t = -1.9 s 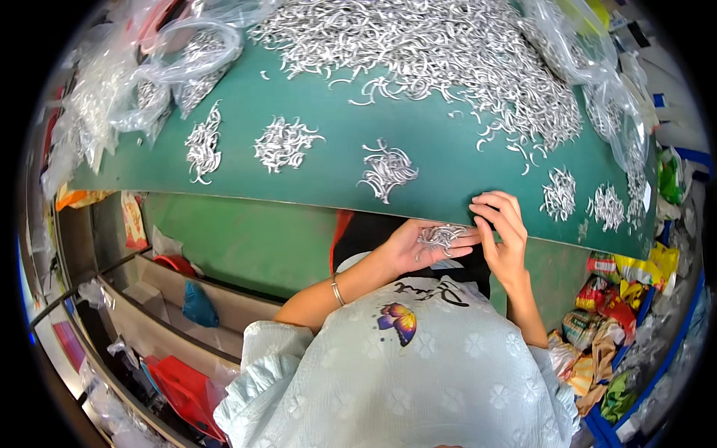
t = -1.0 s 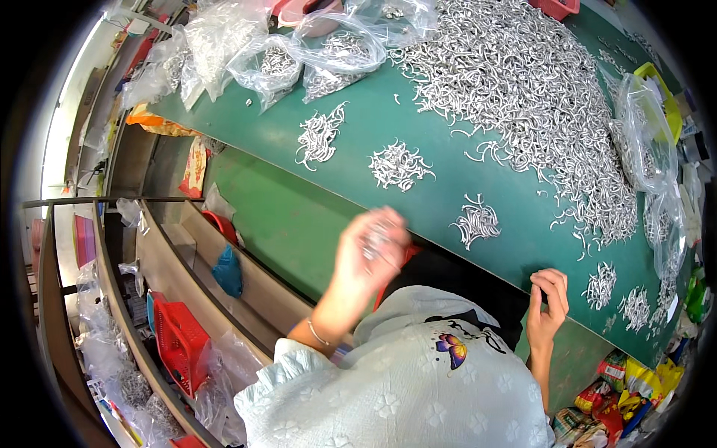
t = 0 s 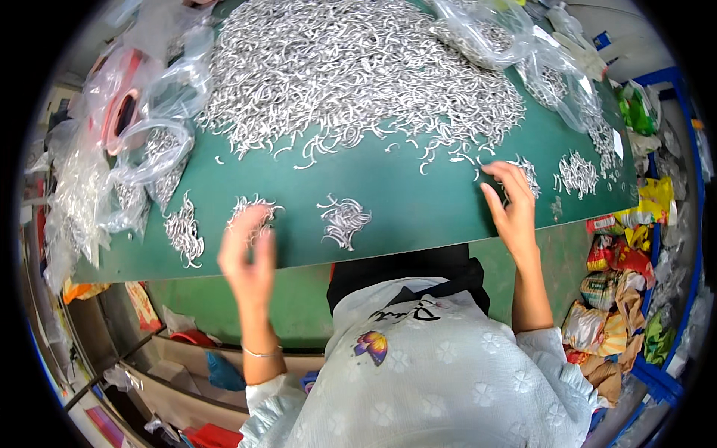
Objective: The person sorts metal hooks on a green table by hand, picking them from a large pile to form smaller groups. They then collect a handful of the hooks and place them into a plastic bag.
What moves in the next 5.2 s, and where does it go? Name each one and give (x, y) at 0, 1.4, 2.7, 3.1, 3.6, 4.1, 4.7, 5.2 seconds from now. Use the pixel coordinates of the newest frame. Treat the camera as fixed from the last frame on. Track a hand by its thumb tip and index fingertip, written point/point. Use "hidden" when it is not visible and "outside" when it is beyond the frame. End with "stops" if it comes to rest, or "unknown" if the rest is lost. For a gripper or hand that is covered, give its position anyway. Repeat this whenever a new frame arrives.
left hand: (264, 231)/(261, 209) (374, 224)/(380, 206) (373, 222)/(380, 207) (390, 217)/(395, 201) (368, 213)/(369, 198) (358, 212)/(361, 195) (350, 204)/(344, 181) (362, 209)/(365, 191)
right hand: (483, 188)/(486, 171) (448, 139)/(448, 127) (409, 184)/(413, 175) (406, 155)/(406, 143) (379, 192)/(379, 188) (411, 145)/(420, 138) (403, 148)/(409, 140) (404, 136)/(411, 126)

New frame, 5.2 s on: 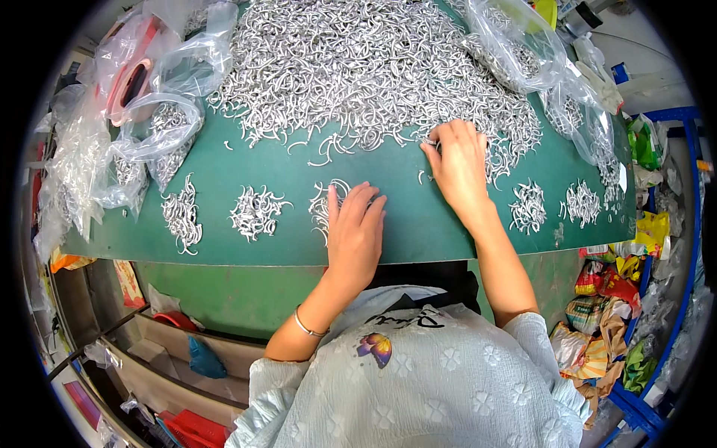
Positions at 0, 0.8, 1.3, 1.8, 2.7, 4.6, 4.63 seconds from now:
left hand: (374, 214)/(380, 197) (363, 209)/(367, 186) (369, 197)/(378, 173) (376, 205)/(376, 185) (386, 215)/(390, 190) (404, 226)/(415, 212) (404, 228)/(416, 215)
right hand: (425, 146)/(434, 139) (415, 159)/(417, 153) (421, 180)/(421, 167) (427, 161)/(432, 128) (477, 152)/(479, 145) (445, 180)/(449, 167) (445, 180)/(448, 169)

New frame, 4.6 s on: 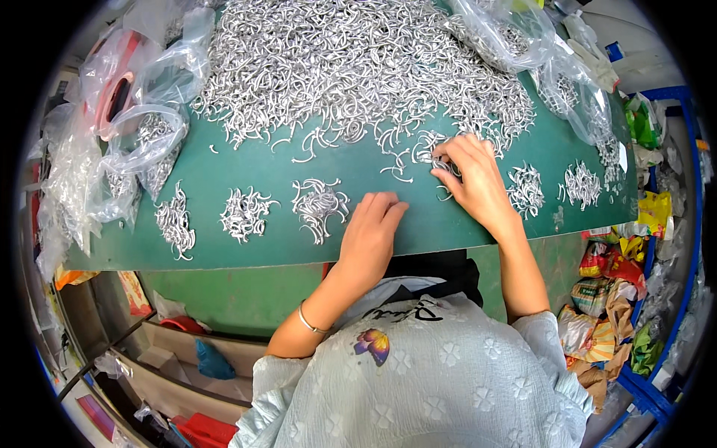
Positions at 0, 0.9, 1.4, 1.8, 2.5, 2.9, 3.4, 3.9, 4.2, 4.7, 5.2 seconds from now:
loose bunch of silver metal hooks: (435, 155) (429, 151) (429, 151) (429, 151) (419, 154) (415, 176) stops
left hand: (396, 220)/(406, 206) (399, 231)/(415, 216) (395, 227)/(406, 208) (408, 224)/(415, 204) (402, 235)/(413, 219) (395, 241)/(411, 222) (401, 249)/(410, 229) (376, 242)/(386, 222) (365, 222)/(368, 202) (363, 212)/(355, 192) (374, 224)/(377, 208)
right hand: (434, 168)/(437, 156) (447, 163)/(452, 156) (423, 204)/(426, 196) (435, 165)/(438, 157) (430, 176)/(431, 156) (440, 182)/(438, 164) (419, 172)/(418, 159) (423, 168)/(429, 165) (441, 190)/(442, 179) (426, 191)/(422, 183) (449, 178)/(450, 177)

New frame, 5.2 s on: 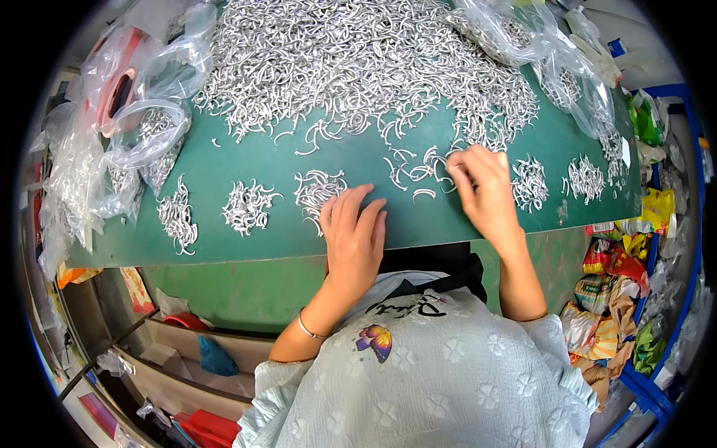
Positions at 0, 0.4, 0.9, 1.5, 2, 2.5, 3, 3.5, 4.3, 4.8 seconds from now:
left hand: (378, 216)/(381, 200) (391, 214)/(395, 195) (388, 217)/(392, 198) (410, 208)/(417, 188) (426, 230)/(430, 202) (427, 233)/(442, 221) (421, 235)/(428, 225) (416, 234)/(421, 222) (418, 236)/(425, 226) (420, 241)/(429, 229)
right hand: (453, 170)/(454, 169) (510, 182)/(512, 182) (555, 184)/(556, 183) (471, 176)/(473, 168) (461, 202)/(468, 194) (451, 206)/(457, 203) (467, 166)/(470, 163) (468, 180)/(472, 172) (445, 213)/(450, 203) (447, 183)/(452, 179)

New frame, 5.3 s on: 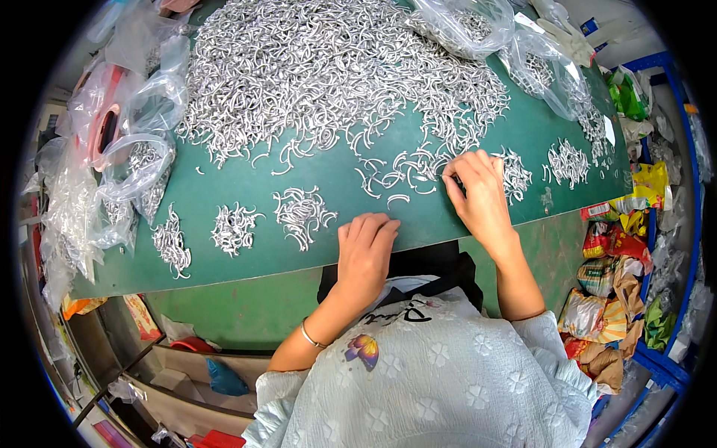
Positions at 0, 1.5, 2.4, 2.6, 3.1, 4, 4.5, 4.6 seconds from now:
left hand: (391, 237)/(397, 222) (369, 227)/(373, 211) (380, 232)/(385, 216) (384, 225)/(389, 205) (388, 217)/(393, 195) (392, 209)/(402, 193) (414, 236)/(427, 220) (413, 240)/(425, 225)
right hand: (444, 179)/(446, 177) (457, 173)/(459, 166) (504, 177)/(507, 168) (473, 181)/(478, 166) (504, 179)/(509, 175) (467, 177)/(471, 173) (436, 192)/(440, 187) (433, 205)/(437, 200)

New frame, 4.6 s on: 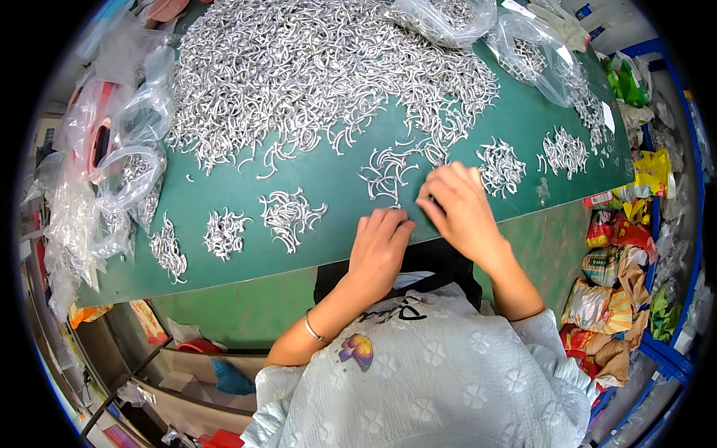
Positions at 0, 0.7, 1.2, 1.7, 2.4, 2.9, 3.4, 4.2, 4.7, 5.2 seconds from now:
left hand: (403, 236)/(414, 222) (403, 241)/(413, 220) (391, 241)/(399, 224) (311, 224)/(310, 206) (376, 230)/(376, 206) (380, 234)/(383, 221) (385, 240)/(385, 227) stops
right hand: (422, 201)/(425, 195) (459, 178)/(465, 176) (454, 193)/(459, 184) (450, 176)/(451, 157) (429, 178)/(428, 151) (421, 191)/(418, 166) (414, 197)/(414, 184) (408, 204)/(409, 196) (403, 206)/(403, 197) (406, 182)/(407, 174)

